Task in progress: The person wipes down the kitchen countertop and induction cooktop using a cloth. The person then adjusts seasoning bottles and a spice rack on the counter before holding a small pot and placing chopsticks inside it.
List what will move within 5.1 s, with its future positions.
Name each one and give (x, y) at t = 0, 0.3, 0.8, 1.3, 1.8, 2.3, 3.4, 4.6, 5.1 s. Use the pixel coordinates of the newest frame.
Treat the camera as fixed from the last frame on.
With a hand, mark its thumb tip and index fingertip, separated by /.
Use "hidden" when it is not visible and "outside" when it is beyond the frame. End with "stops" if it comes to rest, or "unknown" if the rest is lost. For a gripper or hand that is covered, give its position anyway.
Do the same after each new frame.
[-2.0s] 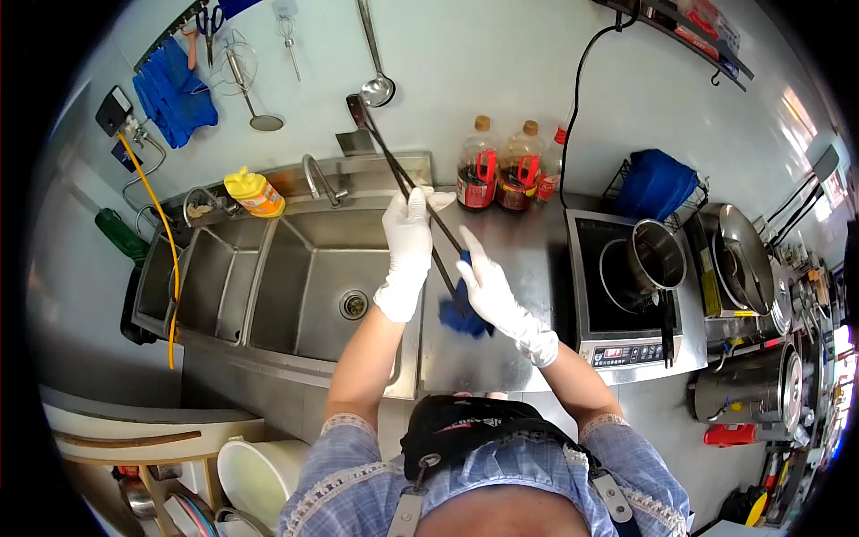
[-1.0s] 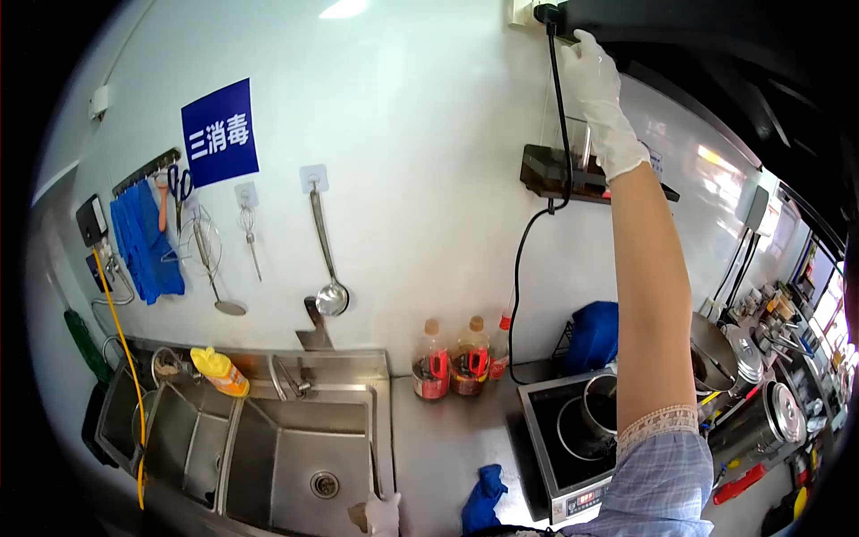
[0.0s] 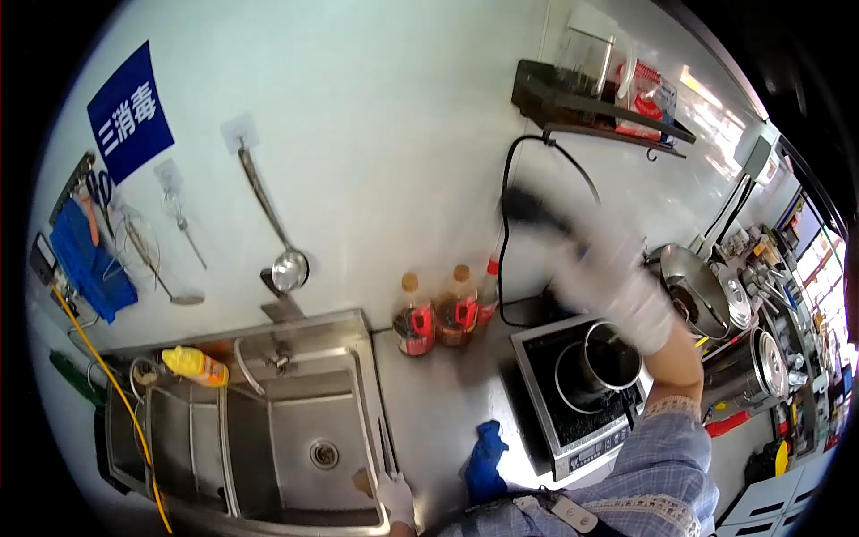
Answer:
pair of long dark chopsticks: (389, 459) (387, 468) (365, 533) outside (243, 529) (182, 519) (180, 453) (199, 460) (210, 461)
black power plug with cord: (526, 207) (495, 312) (524, 302) stops
yellow hose: (129, 403) (129, 403) (129, 403) (129, 403) (129, 403) (120, 396) (142, 377) (136, 382) (130, 377)
gray rectangular scouring block: hidden hidden hidden (149, 482) (149, 482) (149, 482) (133, 421) hidden hidden
left hand: (401, 476)/(393, 475) (401, 472)/(394, 475) (355, 526)/(366, 523) outside outside (157, 529)/(150, 524) (135, 436)/(128, 425) (132, 376)/(134, 375) (114, 371)/(121, 372)
right hand: (533, 227)/(516, 184) (493, 345)/(487, 334) (411, 536)/(401, 519) outside outside/(253, 536) (185, 530)/(186, 535) (186, 472)/(192, 468) (202, 451)/(201, 447) (210, 476)/(203, 467)

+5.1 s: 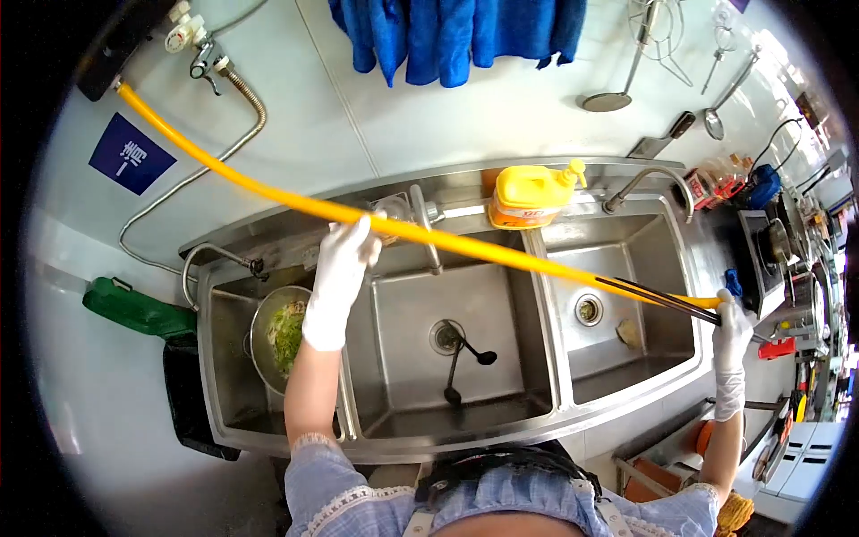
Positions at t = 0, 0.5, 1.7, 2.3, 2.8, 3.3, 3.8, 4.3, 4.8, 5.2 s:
pair of long dark chopsticks: (682, 307) (590, 288) (703, 409) (732, 309) (739, 267) (732, 304) (737, 310) (738, 304) (735, 306) (715, 333)
blue wiping cloth: (733, 282) (733, 282) (733, 282) (730, 306) (727, 298) (704, 287) (701, 252) (728, 324) (704, 335) (692, 267)
yellow hose: (396, 228) (365, 178) (435, 187) stops
left hand: (362, 218)/(378, 217) (352, 175)/(357, 175) (698, 428)/(692, 429) (730, 329)/(728, 331) (742, 291)/(739, 293) (737, 318)/(734, 315) (741, 322)/(737, 320) (742, 324)/(739, 321) (740, 325)/(737, 324) (724, 345)/(722, 342)
right hand: (724, 312)/(721, 305) (591, 282)/(591, 279) (705, 400)/(708, 401) (748, 346)/(746, 343) (750, 309)/(749, 310) (720, 286)/(717, 267) (725, 238)/(733, 230) (745, 306)/(753, 300) (719, 333)/(717, 316) (716, 251)/(717, 236)

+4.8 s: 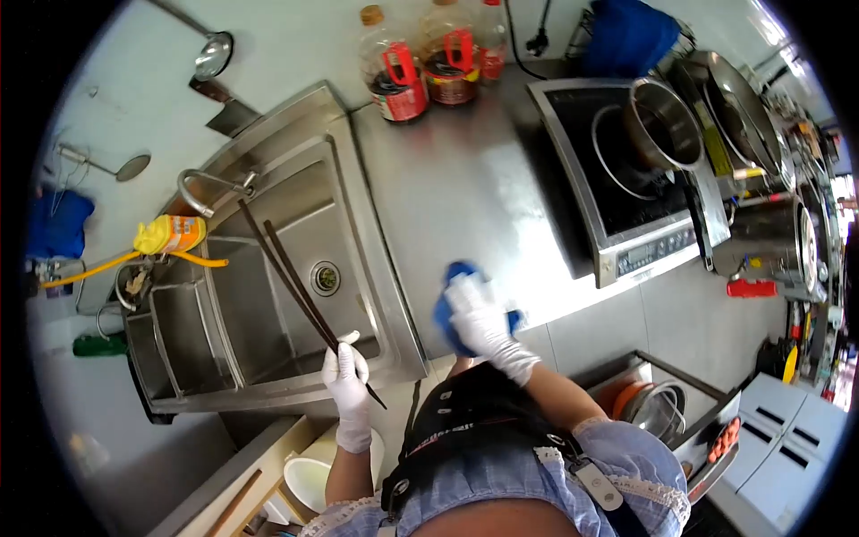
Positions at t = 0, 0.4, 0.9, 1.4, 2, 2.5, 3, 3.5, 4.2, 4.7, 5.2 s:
pair of long dark chopsticks: (311, 313) (291, 350) (280, 375) (270, 371) (275, 365) (316, 315) (366, 283) (392, 282) (661, 248) (677, 233) (638, 230)
blue wiping cloth: (468, 310) (449, 194) (324, 143) (362, 270) (434, 338) (528, 131) (542, 96) (612, 242) (714, 269) (731, 244) (682, 240)
left hand: (343, 344)/(357, 336) (325, 369)/(337, 361) (311, 382)/(322, 371) (297, 383)/(307, 374) (305, 378)/(310, 369) (344, 342)/(358, 334) (396, 314)/(410, 306) (407, 314)/(421, 308) (673, 280)/(674, 287) (691, 263)/(691, 266) (654, 266)/(654, 268)
right hand: (456, 319)/(451, 291) (443, 176)/(438, 150) (328, 146)/(316, 136) (379, 300)/(359, 283) (460, 343)/(441, 328) (547, 140)/(540, 117) (544, 119)/(540, 94) (607, 275)/(606, 245) (715, 272)/(706, 261) (732, 252)/(712, 230) (660, 232)/(659, 232)

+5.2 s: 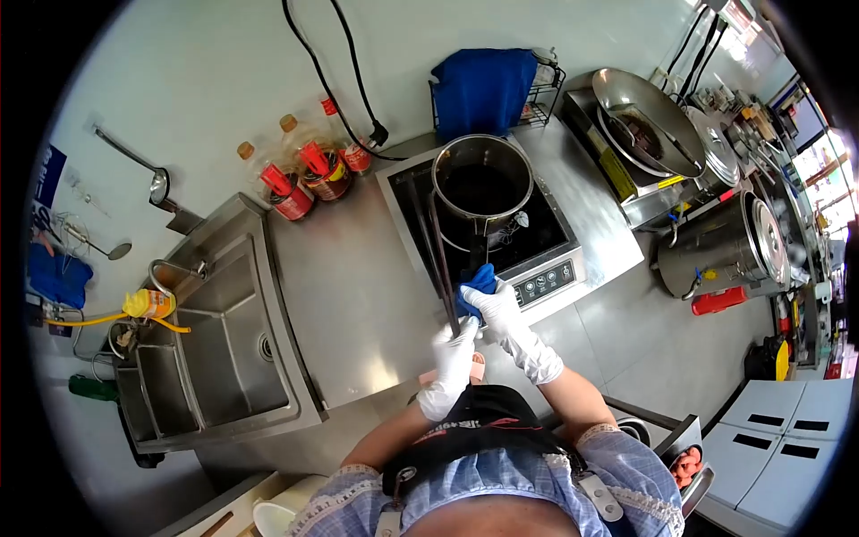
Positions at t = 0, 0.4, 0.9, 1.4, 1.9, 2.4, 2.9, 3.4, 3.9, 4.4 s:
pair of long dark chopsticks: (447, 289) (438, 289) (439, 282) (407, 289) (350, 293) (350, 301) (424, 257) (439, 234) (440, 231) (453, 228)
blue wiping cloth: (476, 290) (468, 249) (472, 275) (593, 258) (579, 262) (455, 315) (549, 253) (533, 169) (549, 190) (509, 134)
left hand: (472, 318)/(474, 320) (463, 320)/(467, 328) (461, 320)/(465, 325) (436, 320)/(440, 324) (377, 315)/(387, 318) (369, 312)/(380, 316) (431, 295)/(442, 294) (457, 262)/(457, 261) (458, 259)/(466, 264) (474, 262)/(475, 266)
right hand: (462, 287)/(468, 285) (467, 223)/(467, 228) (459, 268)/(462, 277) (575, 287)/(583, 262) (564, 270)/(573, 250) (436, 340)/(433, 329) (537, 268)/(555, 245) (526, 179)/(541, 162) (547, 193)/(553, 182) (504, 143)/(513, 139)

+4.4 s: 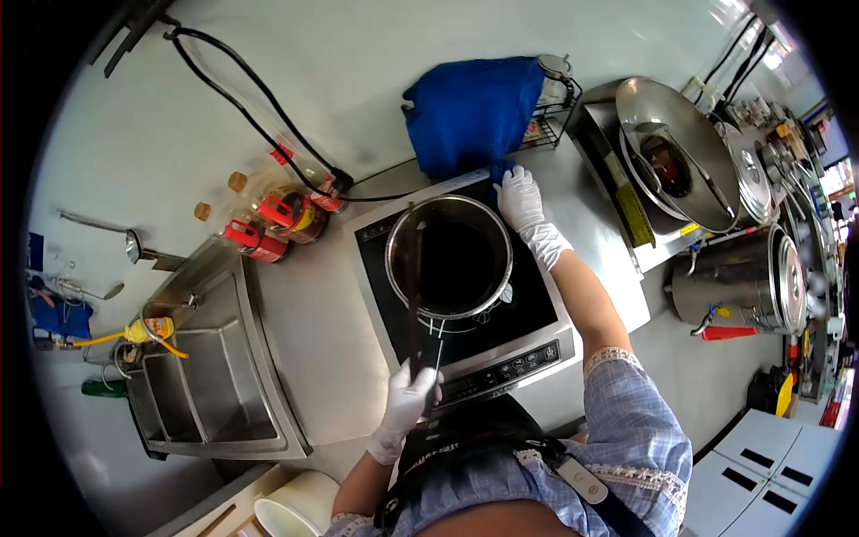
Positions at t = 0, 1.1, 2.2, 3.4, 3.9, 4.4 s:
pair of long dark chopsticks: (413, 320) (262, 394) (291, 386) (245, 404) (355, 355) (375, 344)
blue wiping cloth: (502, 173) (362, 235) (390, 341) (500, 210) (507, 210) (512, 239)
small steel saucepan with black handle: (448, 256) (265, 331) (285, 330) stops
left hand: (432, 365)/(436, 364) (309, 432)/(307, 433) (315, 400)/(319, 401) (263, 410)/(274, 398) (380, 378)/(383, 373) (395, 376)/(386, 359)
right hand: (495, 186)/(507, 179) (357, 262)/(351, 237) (382, 382)/(372, 354) (508, 226)/(498, 205) (512, 234)/(502, 220) (527, 263)/(517, 245)

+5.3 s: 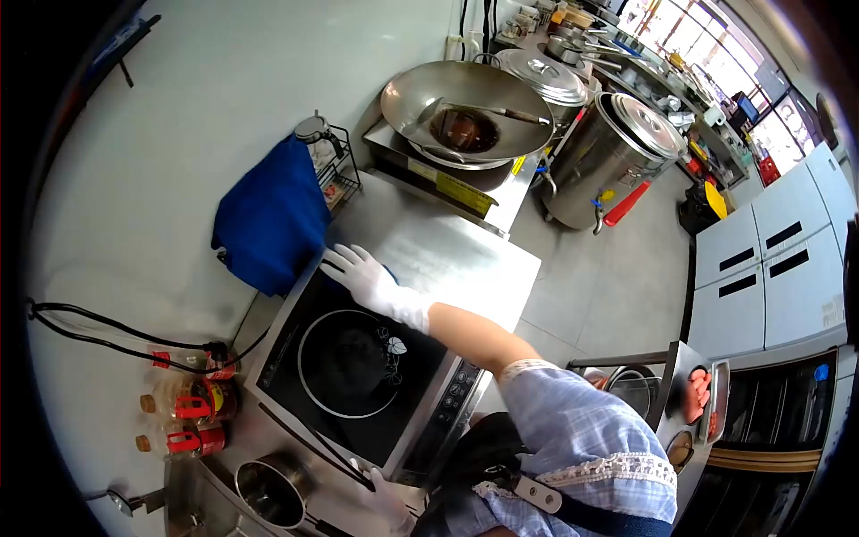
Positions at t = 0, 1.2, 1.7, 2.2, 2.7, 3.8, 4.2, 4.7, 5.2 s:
pair of long dark chopsticks: (338, 456) (330, 461) (328, 464) (330, 463) (329, 469) (306, 508) outside outside outside
blue wiping cloth: hidden (265, 318) (339, 396) (376, 308) (347, 301) (313, 392) (290, 298) (255, 394) (276, 415)
left hand: (373, 474)/(357, 465) (368, 470)/(367, 470) (362, 468)/(363, 470) (362, 469)/(364, 470) (362, 469)/(364, 471) (348, 505)/(340, 502) (345, 536)/(334, 534) outside outside
right hand: (347, 281)/(325, 263) (286, 339)/(273, 333) (363, 418)/(336, 414) (387, 320)/(365, 316) (359, 317)/(341, 317) (322, 381)/(305, 389) (282, 314)/(275, 299) (276, 411)/(260, 411) (289, 431)/(268, 423)

